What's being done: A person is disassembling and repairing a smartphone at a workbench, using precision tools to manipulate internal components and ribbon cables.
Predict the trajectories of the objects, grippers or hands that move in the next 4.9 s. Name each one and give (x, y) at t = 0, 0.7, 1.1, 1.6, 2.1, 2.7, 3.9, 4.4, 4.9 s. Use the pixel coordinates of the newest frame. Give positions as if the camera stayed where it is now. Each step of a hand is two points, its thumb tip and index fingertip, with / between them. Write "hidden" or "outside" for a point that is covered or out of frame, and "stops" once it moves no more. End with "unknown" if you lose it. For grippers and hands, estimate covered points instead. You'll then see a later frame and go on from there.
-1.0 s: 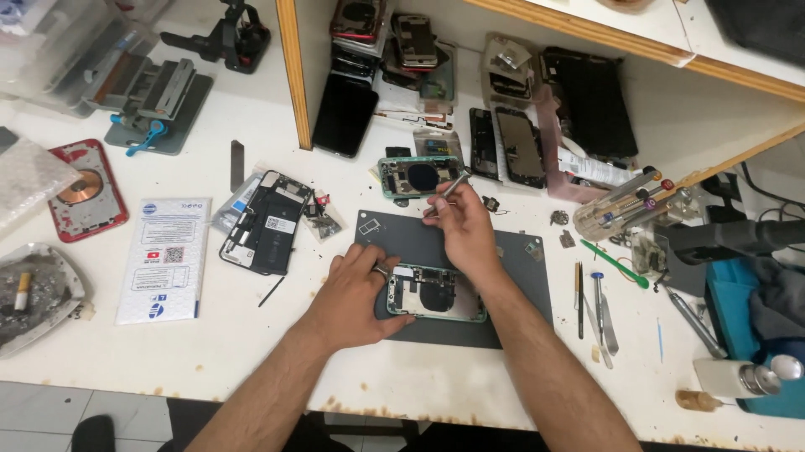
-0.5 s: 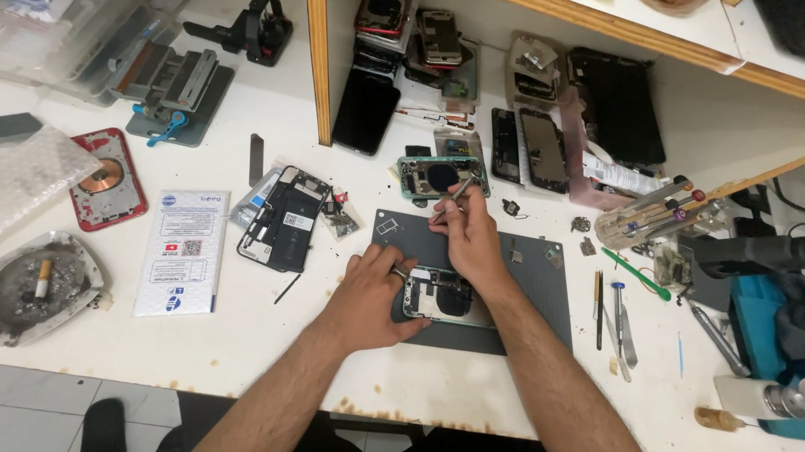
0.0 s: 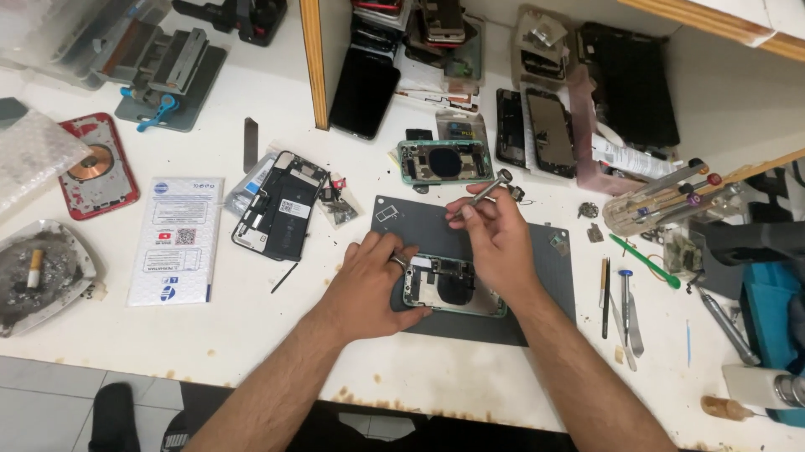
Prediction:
silver precision screwdriver: (479, 196) (463, 246) (457, 250) (454, 255) (457, 258) (463, 251) (471, 188) (468, 188) (462, 185)
right hand: (469, 209)/(467, 190) (452, 264)/(484, 218) (450, 266)/(473, 225) (453, 266)/(460, 238) (447, 266)/(462, 236) (454, 266)/(472, 226) (460, 196)/(459, 185) stops

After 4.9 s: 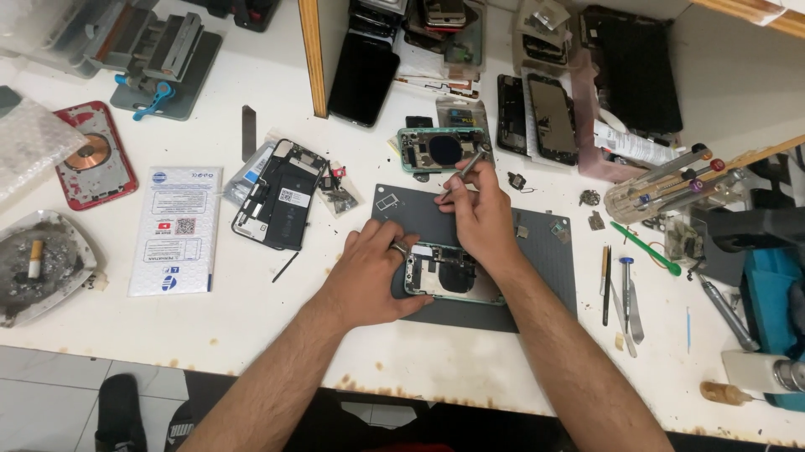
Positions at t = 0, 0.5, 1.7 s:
silver precision screwdriver: (463, 173) (466, 172) (513, 165)
right hand: (458, 181)/(458, 169) (463, 178)/(461, 165) (504, 174)/(503, 161)

